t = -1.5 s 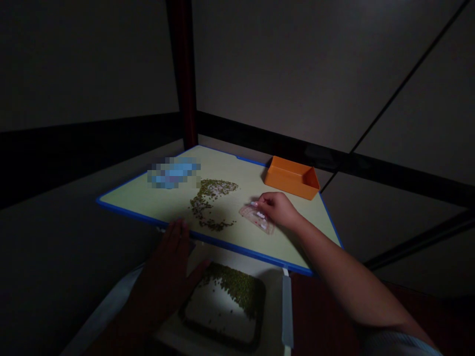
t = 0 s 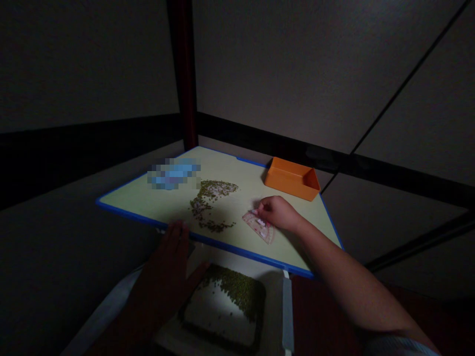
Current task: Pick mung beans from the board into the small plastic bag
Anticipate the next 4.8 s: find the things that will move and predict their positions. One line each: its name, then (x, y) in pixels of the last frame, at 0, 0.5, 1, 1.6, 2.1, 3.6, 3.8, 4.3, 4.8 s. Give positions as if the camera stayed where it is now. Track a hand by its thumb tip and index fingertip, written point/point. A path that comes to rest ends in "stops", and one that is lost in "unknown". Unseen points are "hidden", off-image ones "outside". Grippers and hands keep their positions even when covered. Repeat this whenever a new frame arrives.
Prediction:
pink transparent protractor: (258, 224) (254, 224) (254, 225) (253, 221) (252, 214) (252, 212) (252, 211) (249, 210) (241, 213)
right hand: (255, 213)/(260, 219) (250, 212)/(253, 217) (250, 213)/(248, 216) (252, 211)/(248, 212) (249, 210)/(250, 210) (253, 207)/(251, 201) (251, 206)/(253, 208) (250, 209)/(246, 205) (243, 216)/(236, 204)

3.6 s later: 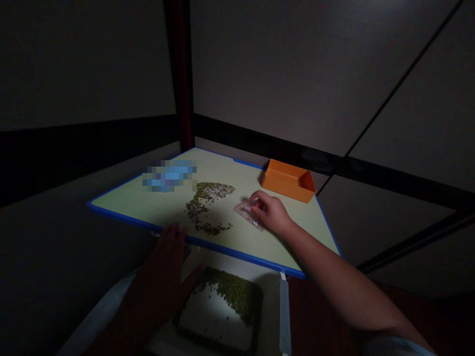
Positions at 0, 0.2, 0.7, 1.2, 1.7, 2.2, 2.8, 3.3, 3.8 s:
pink transparent protractor: (249, 214) (249, 214) (247, 212) (239, 215) (235, 223) (238, 228) (246, 225) (246, 225) (242, 227)
right hand: (250, 209)/(249, 203) (249, 208)/(251, 210) (248, 211)/(244, 207) (241, 218)/(233, 207) (241, 224)/(229, 217) (244, 229)/(233, 224) (245, 220)/(240, 220) (245, 221)/(236, 217) (242, 222)/(232, 218)

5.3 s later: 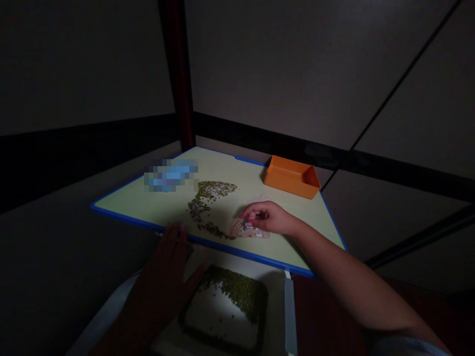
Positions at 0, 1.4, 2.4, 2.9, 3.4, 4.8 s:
pink transparent protractor: (249, 228) (248, 236) (246, 241) stops
right hand: (248, 224)/(239, 221) (245, 234)/(239, 226) (242, 243)/(240, 230) (242, 243)/(239, 230) (243, 240)/(240, 229) (244, 242)/(236, 231)

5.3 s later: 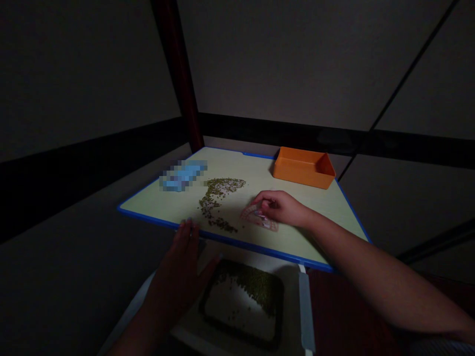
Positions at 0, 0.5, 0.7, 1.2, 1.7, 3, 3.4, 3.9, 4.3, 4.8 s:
pink transparent protractor: (260, 218) (261, 221) (261, 223) (262, 227) (261, 233) (263, 217) stops
right hand: (259, 212)/(252, 208) (259, 217)/(252, 214) (258, 220)/(252, 216) (258, 224)/(252, 220) (258, 231)/(252, 224) (262, 213)/(257, 208) (258, 216)/(253, 210) stops

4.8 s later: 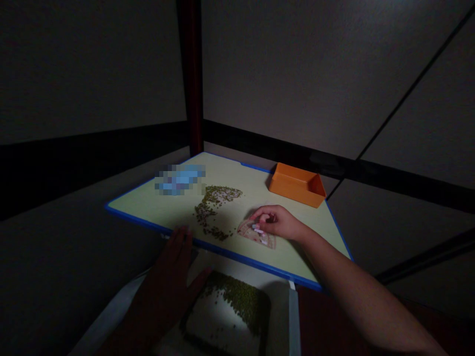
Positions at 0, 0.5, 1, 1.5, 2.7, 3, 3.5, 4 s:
pink transparent protractor: (257, 232) (255, 228) (251, 237) (255, 236) (259, 235) (264, 230) (257, 236) (266, 226)
right hand: (254, 229)/(250, 223) (253, 223)/(248, 218) (250, 231)/(243, 231) (252, 232)/(246, 227) (259, 232)/(249, 226) (261, 226)/(253, 221) (252, 233)/(249, 229) (263, 223)/(258, 221)

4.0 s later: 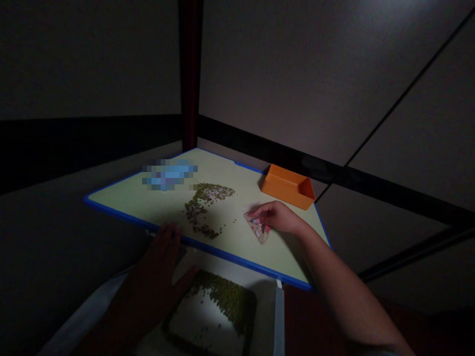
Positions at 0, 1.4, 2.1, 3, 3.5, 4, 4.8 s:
pink transparent protractor: (258, 226) (233, 220) (235, 229) (238, 248) (236, 247) (234, 249) (239, 241)
right hand: (255, 224)/(249, 221) (238, 214)/(226, 213) (236, 222)/(227, 221) (234, 242)/(228, 235) (234, 243)/(227, 237) (231, 242)/(224, 235) (235, 237)/(230, 230)

